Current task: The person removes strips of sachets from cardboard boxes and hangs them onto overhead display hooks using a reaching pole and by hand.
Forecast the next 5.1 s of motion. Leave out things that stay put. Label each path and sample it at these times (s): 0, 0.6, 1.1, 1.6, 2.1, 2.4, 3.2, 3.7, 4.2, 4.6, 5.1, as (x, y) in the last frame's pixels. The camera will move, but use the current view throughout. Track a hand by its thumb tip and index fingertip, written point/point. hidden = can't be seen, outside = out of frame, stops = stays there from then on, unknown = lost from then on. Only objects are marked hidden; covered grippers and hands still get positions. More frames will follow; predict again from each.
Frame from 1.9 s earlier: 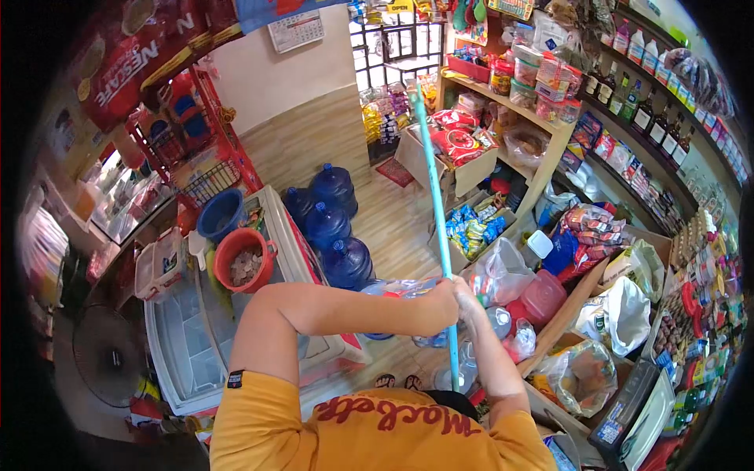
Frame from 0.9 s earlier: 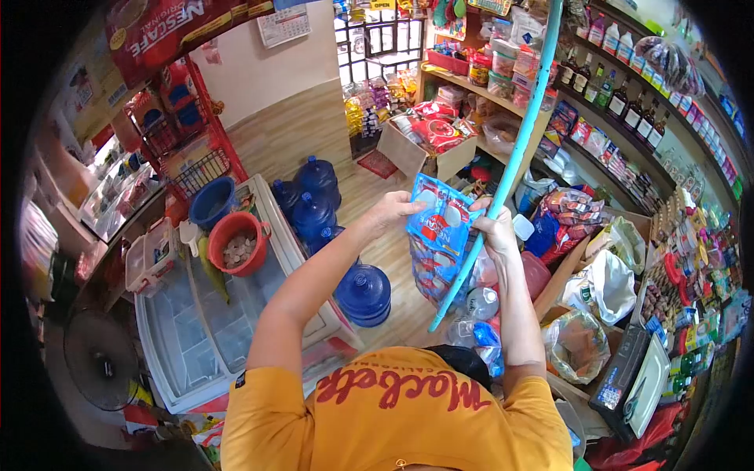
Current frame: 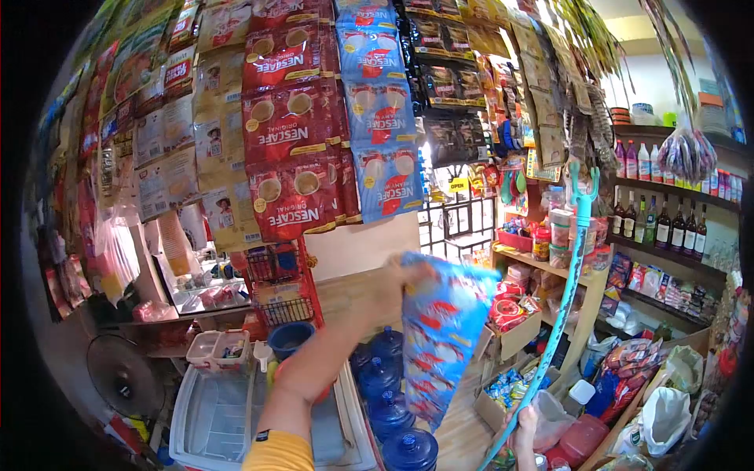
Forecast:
teal reaching pole: (563, 312) (433, 346) (418, 321) hidden hidden hidden (484, 376) (480, 141) outside (452, 36) (460, 216)
blue Nescafe sachet strip: (442, 332) (380, 290) (367, 278) (444, 287) (452, 259) (459, 246) (423, 180) (388, 84) (357, 16) (376, 66) (387, 154)
left hand: (427, 269)/(434, 267) (334, 150)/(358, 150) (304, 204)/(313, 193) (431, 345)/(433, 325) (456, 310)/(451, 299) (462, 276)/(450, 254) (411, 71)/(395, 51) (397, 174)/(373, 122) (373, 84)/(348, 55) (378, 115)/(360, 85) (375, 249)/(369, 218)
right hand: (528, 408)/(513, 410) (480, 445)/(477, 441) (463, 409)/(458, 413) (448, 388)/(446, 387) (451, 375)/(450, 371) (453, 364)/(452, 358) (466, 395)/(468, 382) (488, 150)/(476, 148) outside (511, 58)/(493, 69) (476, 282)/(467, 259)

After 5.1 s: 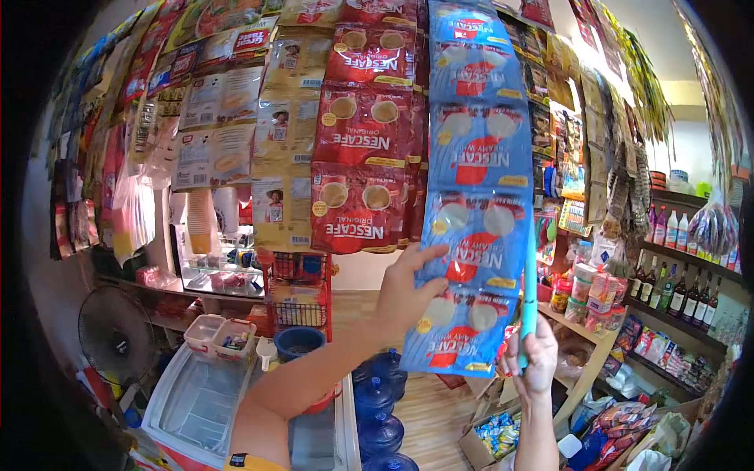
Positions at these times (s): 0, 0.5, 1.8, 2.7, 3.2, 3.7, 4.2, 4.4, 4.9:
teal reaching pole: (530, 265) (505, 292) (524, 277) (504, 252) (518, 230) (511, 208) (521, 231) (529, 250) (508, 271)
blue Nescafe sachet strip: (476, 188) (463, 186) (494, 187) (466, 169) (483, 127) (468, 119) (461, 145) (454, 145) (473, 151)
left hand: (442, 283)/(443, 250) (432, 296)/(432, 260) (449, 305)/(447, 259) (439, 275)/(436, 235) (454, 190)/(446, 142) (440, 171)/(432, 133) (432, 229)/(420, 186) (432, 230)/(418, 190) (457, 230)/(438, 194)
right hand: (536, 332)/(526, 307) (490, 308)/(492, 295) (499, 372)/(495, 379) (483, 391)/(482, 395) (495, 339)/(490, 343) (499, 321)/(493, 327) (487, 405)/(488, 410) (477, 433)/(478, 438) (473, 439)/(476, 443)

